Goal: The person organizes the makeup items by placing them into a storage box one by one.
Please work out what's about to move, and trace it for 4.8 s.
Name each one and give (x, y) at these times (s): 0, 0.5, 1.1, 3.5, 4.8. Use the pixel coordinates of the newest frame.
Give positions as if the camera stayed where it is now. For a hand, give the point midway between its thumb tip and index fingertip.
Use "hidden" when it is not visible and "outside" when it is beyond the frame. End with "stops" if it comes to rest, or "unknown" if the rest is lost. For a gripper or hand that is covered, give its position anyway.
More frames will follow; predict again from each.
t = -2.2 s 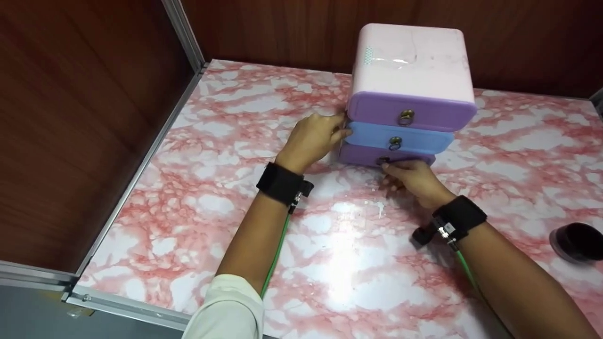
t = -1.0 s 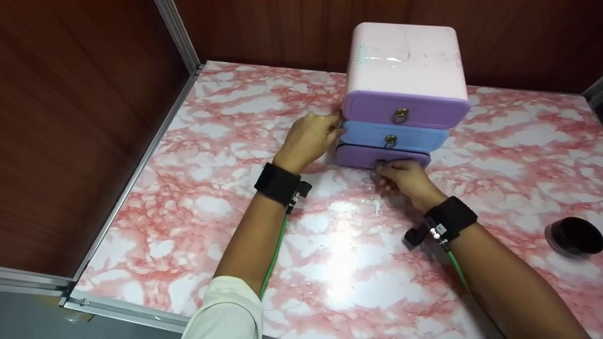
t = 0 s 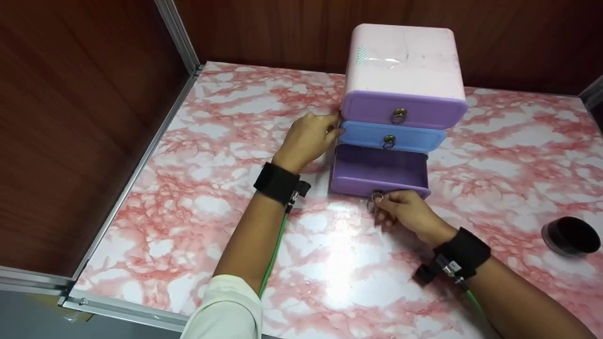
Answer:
purple plastic drawer with ring pull: (379, 186) (380, 203) (380, 216) stops
round jar with black lid: (571, 236) (571, 236) (571, 236) hidden (493, 215)
right hand: (379, 203) (379, 221) (380, 234) unknown

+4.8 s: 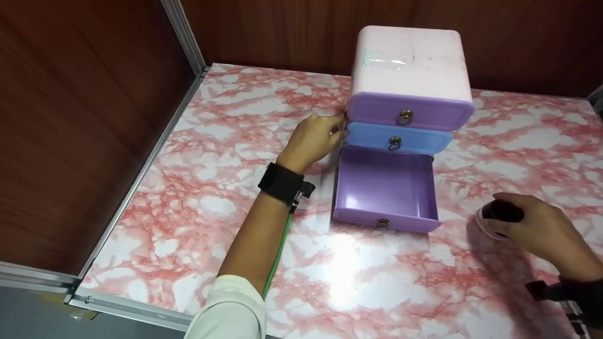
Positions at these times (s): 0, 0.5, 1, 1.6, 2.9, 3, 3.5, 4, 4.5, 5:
round jar with black lid: (500, 218) (473, 201) (445, 188) (414, 194) (407, 201) stops
right hand: (491, 202) (466, 186) (438, 176) (408, 184) (399, 202) (399, 202) (398, 201) (416, 175) (470, 128) (450, 131)

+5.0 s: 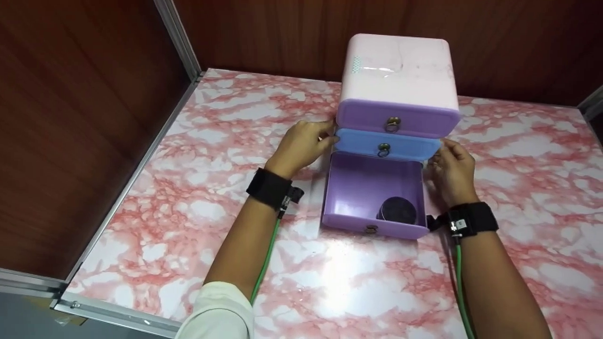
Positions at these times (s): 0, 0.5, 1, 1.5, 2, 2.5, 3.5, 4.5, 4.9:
round silver tin: hidden hidden hidden (273, 202) (273, 202) (273, 200) (310, 183) (360, 198) (356, 204)
left hand: (343, 135) (343, 133) (344, 131) (317, 154) (286, 185) (287, 198) (323, 183) (375, 199) (368, 206)

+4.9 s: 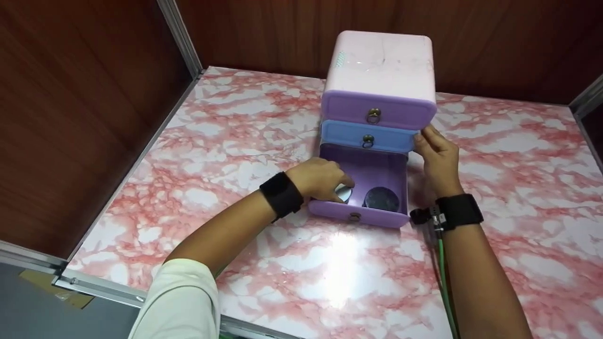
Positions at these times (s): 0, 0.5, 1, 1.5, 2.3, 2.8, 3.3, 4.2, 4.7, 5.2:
purple plastic drawer with ring pull: (358, 212) (358, 212) (358, 212) (358, 212) (358, 212) (358, 212) (358, 203) (363, 172) (364, 159) (364, 156)
left hand: (353, 195) (351, 198) (349, 192) (320, 183) (308, 210) (312, 209) (313, 201) (323, 170) (322, 157) (321, 155)
right hand: (423, 126) (423, 125) (422, 126) (424, 138) (413, 223) (409, 228) (409, 222) (408, 183) (406, 170) (407, 168)

